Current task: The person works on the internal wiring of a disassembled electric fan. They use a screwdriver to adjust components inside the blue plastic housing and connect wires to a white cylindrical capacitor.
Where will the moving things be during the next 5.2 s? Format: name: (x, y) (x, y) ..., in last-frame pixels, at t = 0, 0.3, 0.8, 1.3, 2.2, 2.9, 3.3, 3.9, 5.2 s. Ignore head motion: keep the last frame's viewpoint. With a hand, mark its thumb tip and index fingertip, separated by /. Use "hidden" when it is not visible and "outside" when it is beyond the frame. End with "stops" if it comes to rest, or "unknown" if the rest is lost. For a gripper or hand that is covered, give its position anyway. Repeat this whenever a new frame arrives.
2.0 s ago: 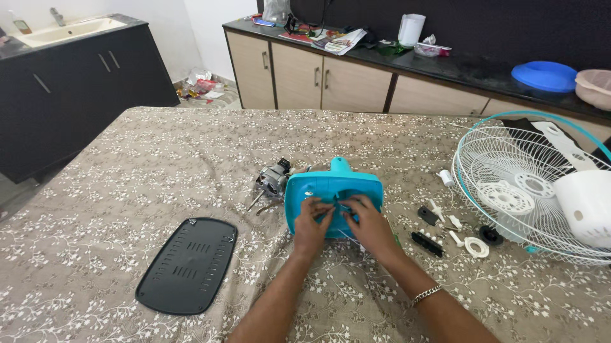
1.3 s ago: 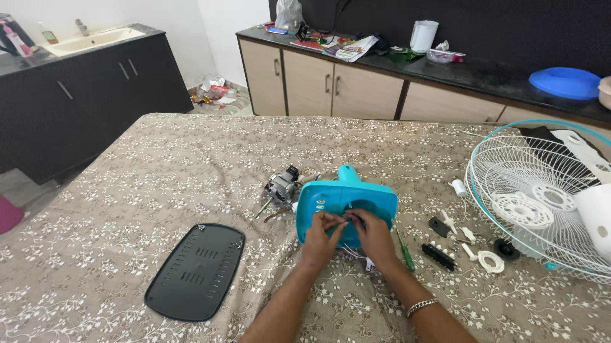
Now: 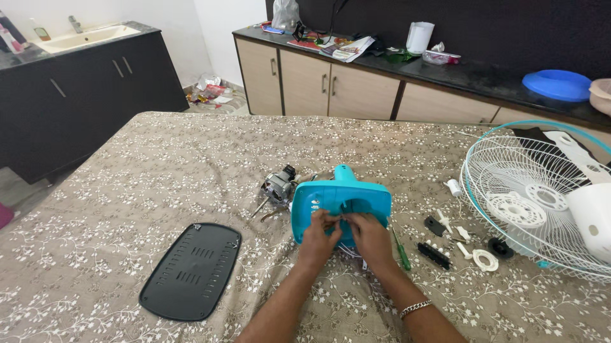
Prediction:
white cylindrical capacitor: (365, 264) (365, 264) (365, 264) (365, 264) hidden (372, 247) (367, 249) (363, 244) (355, 254)
left hand: (340, 227)/(326, 211) (339, 225)/(326, 211) (343, 230)/(333, 218) (332, 221)/(328, 215) (362, 227)/(361, 219) (351, 214)/(348, 209) (346, 216)/(347, 210) (346, 217)/(347, 206) (346, 219)/(343, 215)
right hand: (350, 222)/(346, 215) (350, 220)/(347, 214) (355, 216)/(355, 208) (354, 245)/(359, 234) (367, 271)/(366, 267) (364, 213)/(361, 208) (358, 217)/(354, 212) (356, 217)/(351, 214) (350, 216)/(347, 216)

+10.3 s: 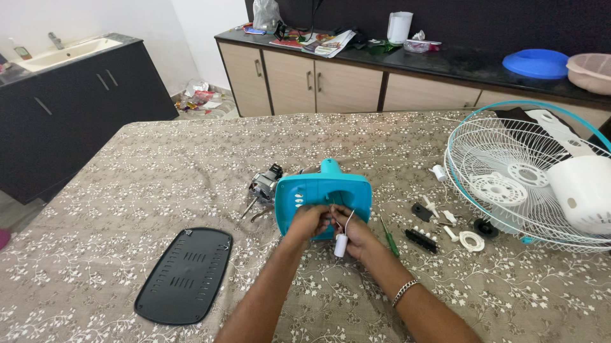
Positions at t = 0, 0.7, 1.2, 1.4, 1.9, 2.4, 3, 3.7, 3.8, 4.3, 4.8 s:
white cylindrical capacitor: (340, 245) (342, 243) (343, 242) (342, 243) (342, 244) (341, 244) (336, 243) (333, 237) (332, 238) (326, 240) (323, 240)
green-handled screwdriver: (389, 237) (389, 237) (389, 237) (389, 237) (389, 237) (389, 237) (389, 237) (381, 230) (377, 228) (365, 218) (337, 220)
left hand: (326, 206)/(331, 211) (325, 209)/(327, 205) (328, 210)/(329, 206) (326, 211)/(330, 205) (326, 210)/(328, 210) (327, 208)/(330, 209) (337, 227)/(335, 220) (333, 215)/(333, 209) (334, 215)/(332, 209) (327, 214)/(327, 203) (324, 213)/(325, 202)
right hand: (334, 210)/(331, 208) (339, 207)/(335, 206) (339, 206)/(336, 206) (339, 207)/(336, 206) (336, 210)/(333, 207) (334, 211)/(332, 209) (341, 206)/(336, 208) (378, 237)/(388, 229) (379, 236)/(385, 226) (365, 210)/(357, 209) (336, 219)/(331, 212)

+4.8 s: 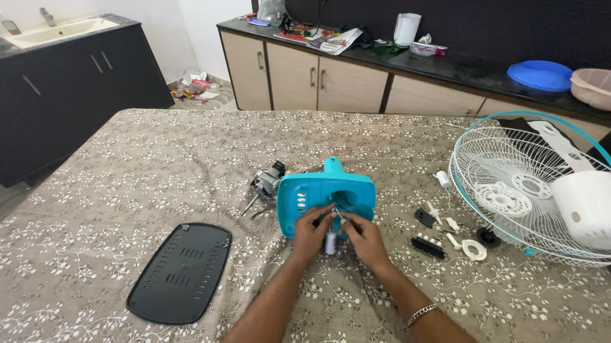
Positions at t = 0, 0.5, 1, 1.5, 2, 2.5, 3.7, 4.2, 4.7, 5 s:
green-handled screwdriver: (346, 224) (346, 222) (344, 222) (385, 213) (383, 220) (404, 233) stops
left hand: (333, 216)/(334, 205) (334, 216)/(336, 205) (333, 216)/(336, 208) (335, 216)/(335, 204) (334, 215)/(334, 204) (336, 227)/(350, 214) (344, 214)/(341, 210) (336, 215)/(332, 211) (338, 219)/(335, 213) (335, 223)/(334, 215)
right hand: (344, 223)/(339, 214) (348, 222)/(338, 218) (348, 223)/(339, 218) (379, 208)/(376, 203) (383, 222)/(382, 213) (376, 216)/(379, 210) (362, 229)/(365, 223) (345, 224)/(344, 212) (344, 216)/(337, 210) (343, 215)/(338, 210)

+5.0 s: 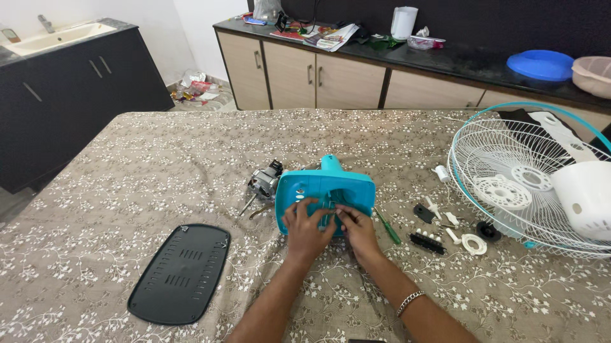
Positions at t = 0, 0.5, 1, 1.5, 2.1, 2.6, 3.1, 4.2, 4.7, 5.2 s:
left hand: (331, 221)/(329, 213) (329, 221)/(329, 214) (334, 218)/(333, 212) (357, 216)/(350, 200) (355, 209)/(350, 205) (343, 207)/(334, 205) (336, 209)/(322, 206) (331, 215)/(323, 207) (331, 215)/(321, 210) (331, 215)/(321, 212)
right hand: (339, 212)/(334, 207) (338, 213)/(334, 208) (343, 218)/(343, 214) (368, 213)/(374, 213) (368, 213)/(374, 213) (340, 224)/(335, 214) (343, 208)/(336, 204) (337, 210)/(332, 204) (338, 209)/(333, 205) (344, 205)/(339, 202)

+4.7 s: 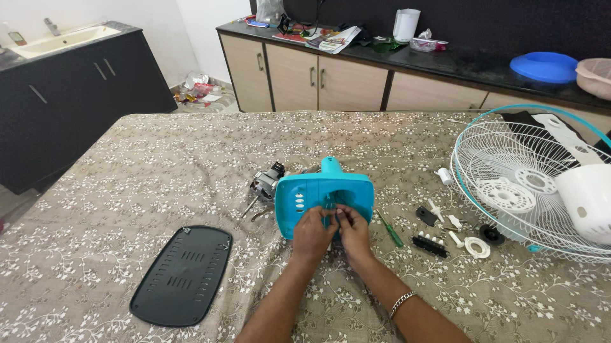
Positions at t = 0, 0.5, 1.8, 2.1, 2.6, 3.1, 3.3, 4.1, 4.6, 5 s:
left hand: (333, 218)/(322, 212) (332, 218)/(322, 214) (326, 214)/(321, 214) (323, 220)/(319, 213) (325, 218)/(326, 213) (327, 220)/(326, 215) (329, 220)/(328, 214) (320, 218)/(326, 213) (331, 218)/(329, 211) (322, 222)/(330, 213)

